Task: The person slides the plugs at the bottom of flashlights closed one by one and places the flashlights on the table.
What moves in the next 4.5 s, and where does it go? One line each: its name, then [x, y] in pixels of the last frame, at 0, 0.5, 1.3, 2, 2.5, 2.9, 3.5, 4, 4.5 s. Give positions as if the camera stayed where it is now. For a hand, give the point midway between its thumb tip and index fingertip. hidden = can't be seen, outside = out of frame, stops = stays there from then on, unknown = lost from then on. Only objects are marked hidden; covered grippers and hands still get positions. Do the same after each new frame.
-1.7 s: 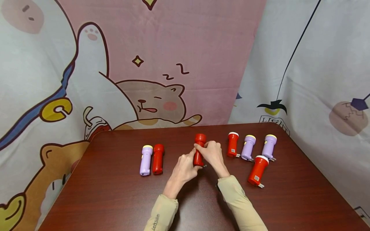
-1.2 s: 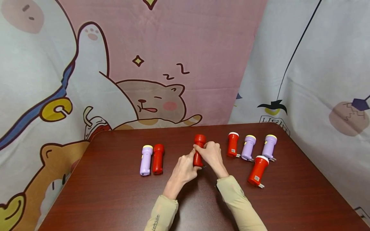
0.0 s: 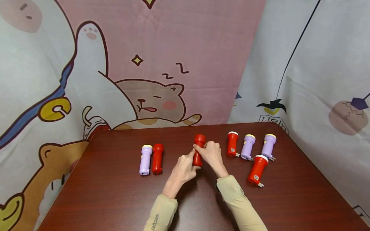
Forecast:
left hand: [199, 158] [199, 158] [199, 158] [199, 158] [199, 158] [199, 158] [197, 158] [197, 159] [199, 166]

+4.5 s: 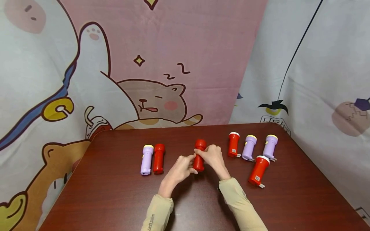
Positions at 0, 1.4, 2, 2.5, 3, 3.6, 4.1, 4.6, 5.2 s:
all-red flashlight: [199, 155] [200, 160] [191, 158] [175, 158] [171, 159] stops
left hand: [200, 166] [160, 159] stops
right hand: [201, 154] [201, 159] [191, 157] [175, 157] [171, 156] [170, 157] [170, 157] [172, 157] [194, 147]

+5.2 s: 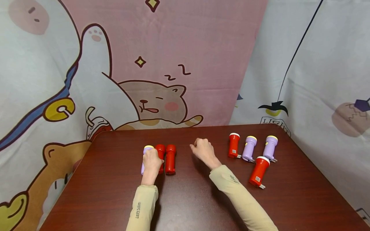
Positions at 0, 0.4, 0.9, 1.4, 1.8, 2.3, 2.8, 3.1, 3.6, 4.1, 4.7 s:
red flashlight with white rim: [234, 146] [234, 146] [233, 145] [233, 145] [233, 146] [233, 145] [232, 145] [230, 144] [224, 143] [217, 144] [206, 148]
right hand: [195, 147] [224, 138] [236, 140] [234, 144] [235, 144] [236, 144] [234, 144] [232, 143] [226, 143] [219, 143] [207, 147]

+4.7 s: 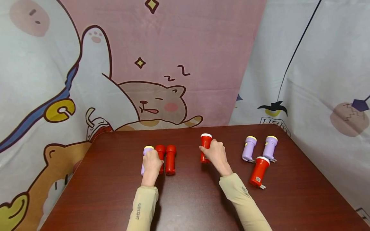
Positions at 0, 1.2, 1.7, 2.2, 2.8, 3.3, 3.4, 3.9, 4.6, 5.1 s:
left hand: [160, 160] [180, 151] [195, 158] [200, 162] [200, 162] [200, 161] stops
right hand: [207, 147] [201, 149] stops

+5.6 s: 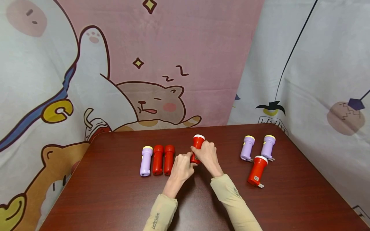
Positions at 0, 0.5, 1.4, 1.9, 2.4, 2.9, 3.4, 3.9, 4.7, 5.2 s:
red flashlight with white rim: [197, 150] [197, 150] [197, 150] [197, 150] [197, 151] [196, 154] [195, 155] [187, 158] [181, 160] [181, 160]
left hand: [195, 161] [195, 161] [194, 161] [194, 161] [194, 163] [188, 161] [172, 161] stops
right hand: [198, 149] [198, 149] [198, 149] [198, 150] [197, 151] [198, 153] [196, 155] [187, 157] [181, 158] [181, 158]

